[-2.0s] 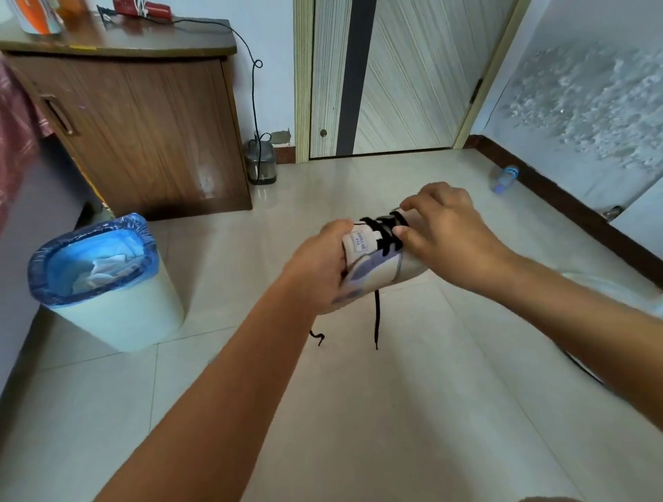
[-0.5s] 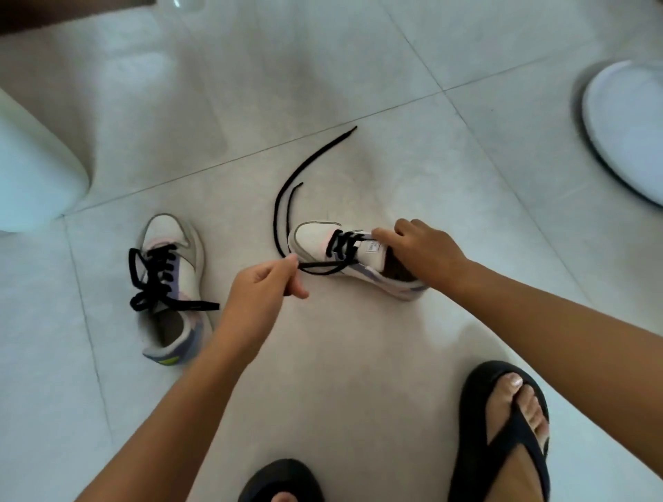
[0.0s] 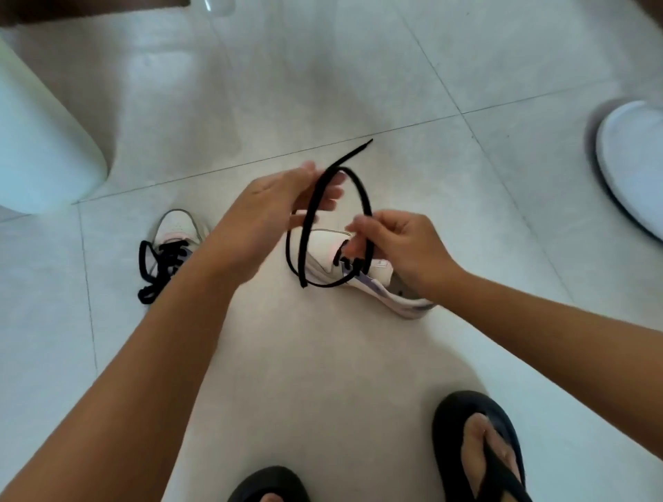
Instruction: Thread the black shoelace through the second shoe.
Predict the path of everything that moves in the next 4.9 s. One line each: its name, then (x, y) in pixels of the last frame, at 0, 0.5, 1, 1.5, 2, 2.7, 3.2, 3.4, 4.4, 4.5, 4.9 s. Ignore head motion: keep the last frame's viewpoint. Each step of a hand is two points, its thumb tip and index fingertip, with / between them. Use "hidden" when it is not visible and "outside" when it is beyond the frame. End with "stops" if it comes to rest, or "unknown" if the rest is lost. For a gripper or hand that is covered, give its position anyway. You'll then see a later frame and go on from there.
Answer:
black shoelace: (347, 223) (386, 197) (390, 202) (388, 234) (359, 288) (343, 266) (345, 261) (345, 260) (345, 254) stops
left hand: (318, 168)/(348, 183) (351, 160)/(360, 187) (347, 242)/(353, 265) (318, 242)/(337, 266) (331, 220)/(372, 260) (315, 244)/(321, 254) (350, 263)/(350, 265) (355, 269)/(354, 275) (350, 258)/(348, 267) (351, 259)/(347, 267) (351, 255)/(341, 262)
right hand: (356, 223)/(350, 237) (404, 99)/(385, 111) (480, 99)/(471, 87) (527, 133)/(540, 128) (335, 235)/(327, 270) (388, 260)/(383, 265) (368, 264)/(364, 251) stops

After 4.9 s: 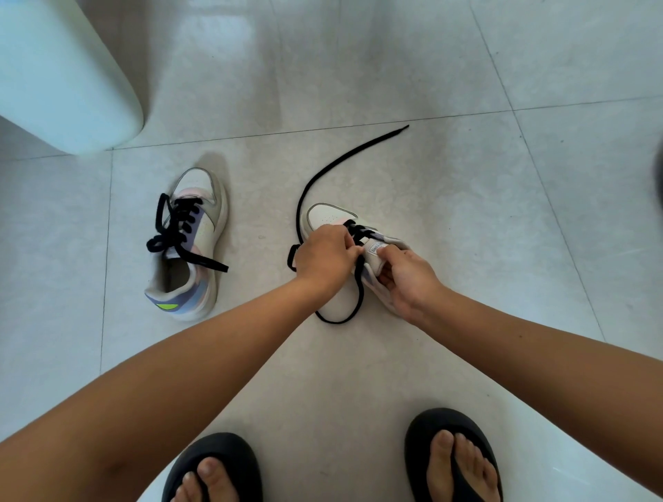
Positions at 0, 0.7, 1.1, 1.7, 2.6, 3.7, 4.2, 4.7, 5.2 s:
white and purple sneaker: (368, 256) (368, 256) (368, 255) (368, 256) (371, 269) (375, 259) (373, 255) (363, 248) (364, 194)
black shoelace: (356, 236) (356, 233) (355, 233) (364, 233) (360, 270) (357, 279) (365, 281) (348, 269) (350, 194)
left hand: (359, 238)/(349, 244) (358, 242)/(360, 254) (353, 244)/(360, 249) (354, 236)/(353, 226) (368, 251)/(368, 247) (370, 264)/(372, 238) (363, 257)/(362, 246) (344, 224)/(346, 227) (365, 246)/(350, 210)
right hand: (373, 253)/(373, 242) (374, 254)/(374, 241) (375, 253)/(376, 239) (372, 253)/(372, 244) (382, 272)/(372, 260) (393, 261)/(373, 250) (392, 264)/(397, 258) (376, 250)/(363, 240) (379, 231)/(388, 230)

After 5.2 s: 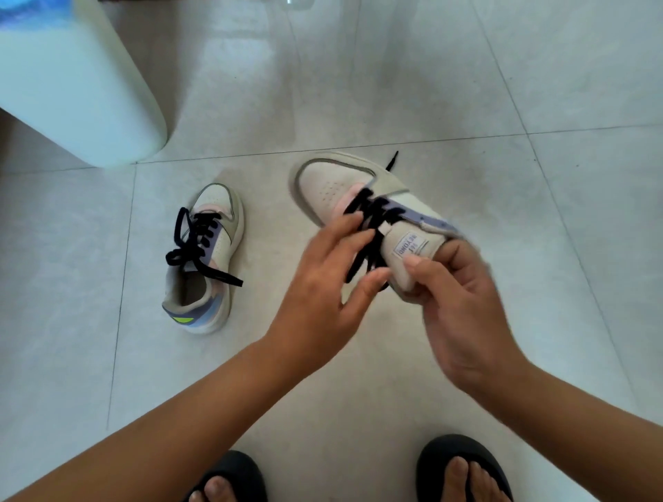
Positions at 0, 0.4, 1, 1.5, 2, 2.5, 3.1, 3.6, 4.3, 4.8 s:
white and purple sneaker: (385, 219) (379, 295) (378, 295) (378, 295) (376, 294) (385, 212) hidden hidden hidden hidden
black shoelace: (371, 217) (369, 279) (369, 277) (371, 272) (369, 276) (379, 200) hidden hidden hidden hidden
left hand: (385, 269)/(369, 232) (377, 307)/(365, 281) (358, 290)/(353, 294) (369, 287)/(353, 288) (360, 291)/(359, 295) (378, 211)/(385, 212) unknown
right hand: (399, 256)/(409, 255) (382, 304)/(377, 294) (379, 295)/(373, 293) (379, 294)/(372, 292) (378, 294)/(373, 293) (397, 219)/(405, 210) unknown

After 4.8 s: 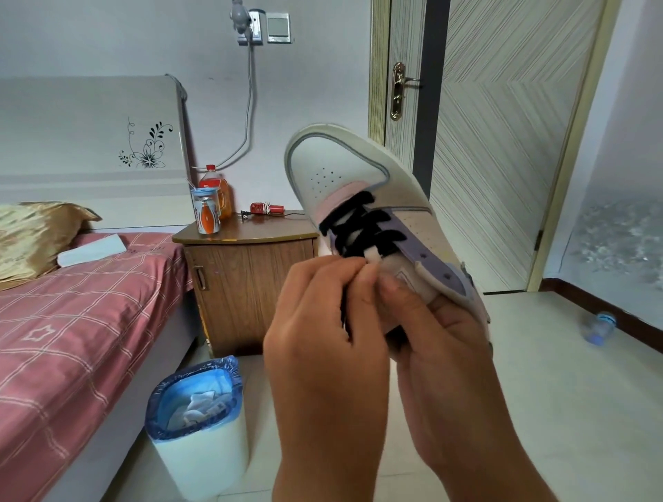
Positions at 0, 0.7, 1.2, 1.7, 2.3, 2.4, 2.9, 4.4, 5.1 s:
white and purple sneaker: (383, 233) (391, 291) outside outside outside outside outside outside outside
black shoelace: (360, 230) (357, 270) (397, 473) outside outside outside outside outside outside
left hand: (373, 267)/(376, 253) (357, 286)/(363, 286) (385, 381)/(393, 388) outside outside outside outside outside outside
right hand: (388, 276)/(377, 249) (367, 317)/(352, 318) (418, 493)/(404, 482) outside outside outside outside outside outside

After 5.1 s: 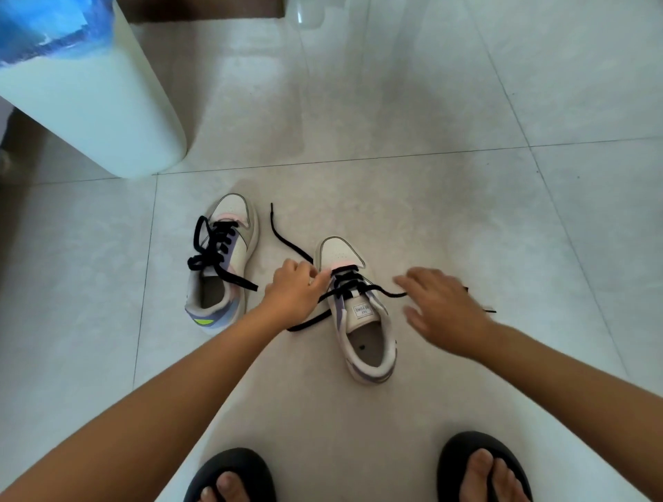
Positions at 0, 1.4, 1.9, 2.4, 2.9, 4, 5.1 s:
white and purple sneaker: (355, 308) (410, 272) (407, 271) (409, 271) (408, 274) (411, 267) (395, 261)
black shoelace: (347, 285) (380, 242) (389, 256) (397, 248) (400, 246) (406, 248) (396, 240)
left hand: (327, 267)/(314, 281) (83, 158)/(85, 153) (375, 258)/(371, 251) (390, 257)/(389, 251) (399, 260)/(400, 253) (393, 288)/(388, 293) (369, 232)/(368, 240)
right hand: (412, 311)/(406, 283) (430, 279)/(424, 262) (421, 291)/(412, 274) (416, 288)/(408, 271) (410, 272)/(405, 265) (470, 359)/(460, 359) (416, 298)/(416, 286)

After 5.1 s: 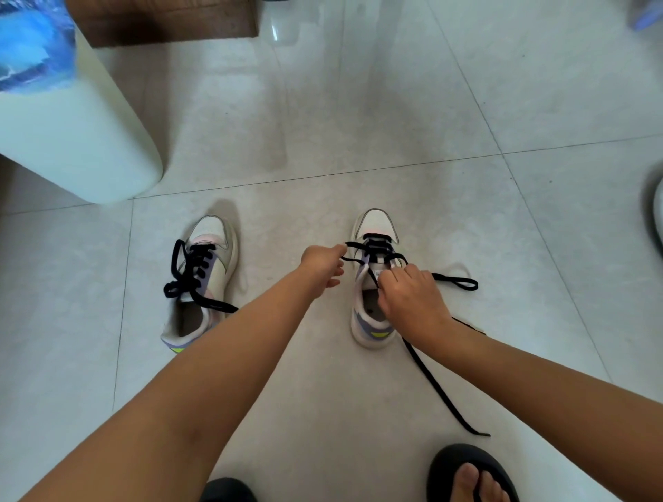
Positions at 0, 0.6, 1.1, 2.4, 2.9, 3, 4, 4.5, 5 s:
white and purple sneaker: (374, 275) (372, 283) (372, 280) (341, 278) (327, 281) (326, 280) (329, 282) stops
black shoelace: (375, 254) (365, 265) (368, 262) (345, 258) (332, 259) (328, 255) (334, 257) stops
left hand: (347, 248)/(347, 256) (332, 251)/(342, 271) (367, 297)/(357, 303) (323, 288)/(316, 300) (306, 288)/(299, 302) (306, 288)/(299, 302) (330, 271)/(330, 264) (331, 270)/(332, 261) (331, 268)/(330, 269)
right hand: (397, 312)/(395, 301) (387, 293)/(392, 286) (392, 301)/(402, 305) (481, 227)/(473, 231) (631, 213)/(625, 204) (634, 223)/(628, 228) (342, 264)/(350, 255) (344, 263)/(355, 257) (348, 263)/(351, 265)

